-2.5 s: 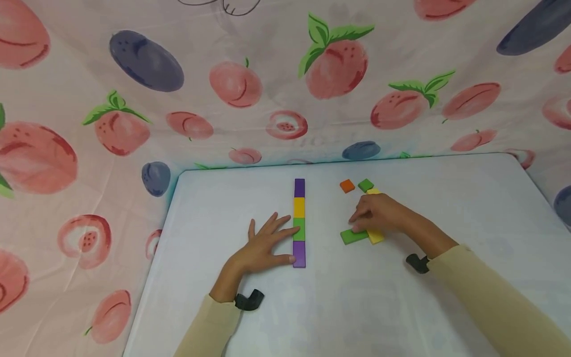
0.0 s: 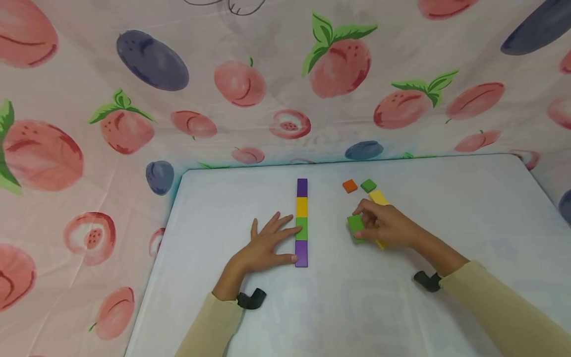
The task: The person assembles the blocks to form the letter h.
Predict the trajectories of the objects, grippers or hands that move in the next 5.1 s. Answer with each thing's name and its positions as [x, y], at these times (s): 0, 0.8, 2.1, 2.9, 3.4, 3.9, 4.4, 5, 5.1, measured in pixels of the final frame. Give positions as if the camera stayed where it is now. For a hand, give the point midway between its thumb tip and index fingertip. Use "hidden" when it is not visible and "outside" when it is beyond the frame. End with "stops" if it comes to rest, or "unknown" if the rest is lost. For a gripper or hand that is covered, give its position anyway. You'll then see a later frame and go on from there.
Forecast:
green rectangular block: [357, 228] [355, 245] [354, 251] stops
right hand: [356, 227] [355, 243] [354, 249] [352, 249] stops

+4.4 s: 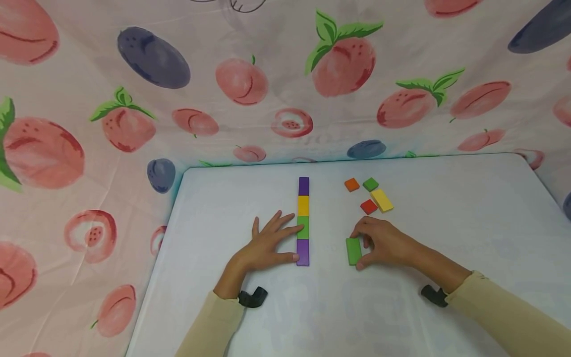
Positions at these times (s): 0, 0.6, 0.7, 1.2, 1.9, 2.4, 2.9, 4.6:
light yellow rectangular block: hidden hidden hidden hidden [384, 233] [384, 233] [384, 233] [374, 224]
right hand: [354, 253] [354, 253] [354, 253] [354, 253] [367, 230] [380, 229] [382, 231] [374, 218]

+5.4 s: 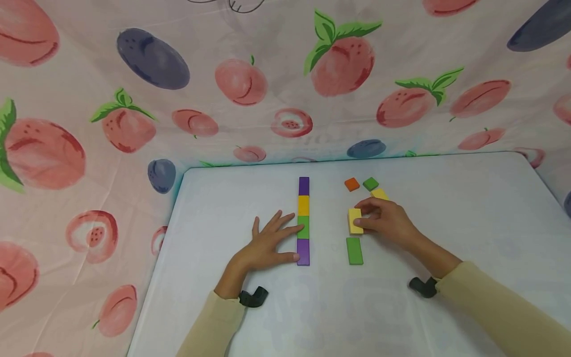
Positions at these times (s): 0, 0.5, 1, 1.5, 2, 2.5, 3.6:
right hand: [356, 215] [353, 217] [351, 218] [353, 219] [354, 223] [353, 236] [354, 240]

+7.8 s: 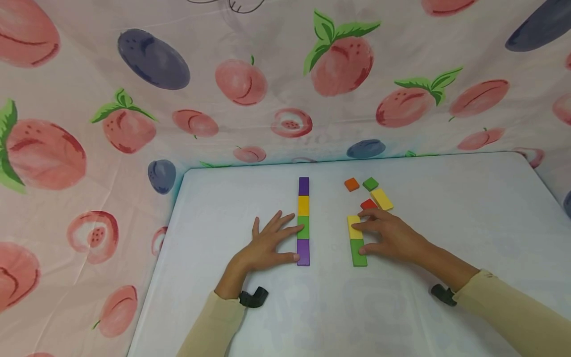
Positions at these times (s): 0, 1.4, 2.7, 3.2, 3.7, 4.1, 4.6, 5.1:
light yellow rectangular block: [382, 199] [382, 199] [381, 200] [383, 201] [387, 199] [381, 191] [356, 191] [342, 191]
right hand: [356, 240] [378, 196] [380, 196] [381, 197] [386, 193] [381, 185] [356, 184] [339, 185]

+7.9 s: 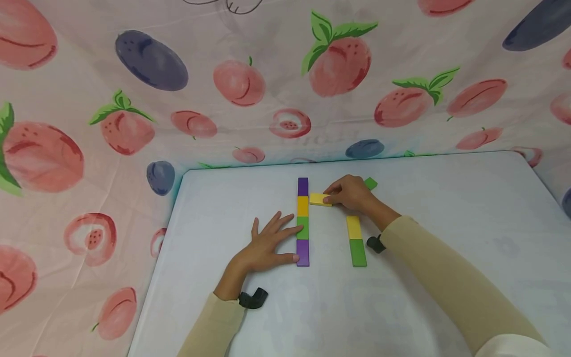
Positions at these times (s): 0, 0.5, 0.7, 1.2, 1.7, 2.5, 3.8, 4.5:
right hand: [325, 197] [325, 197] [325, 196] [324, 195] [324, 195] [323, 195] [344, 172] [350, 180]

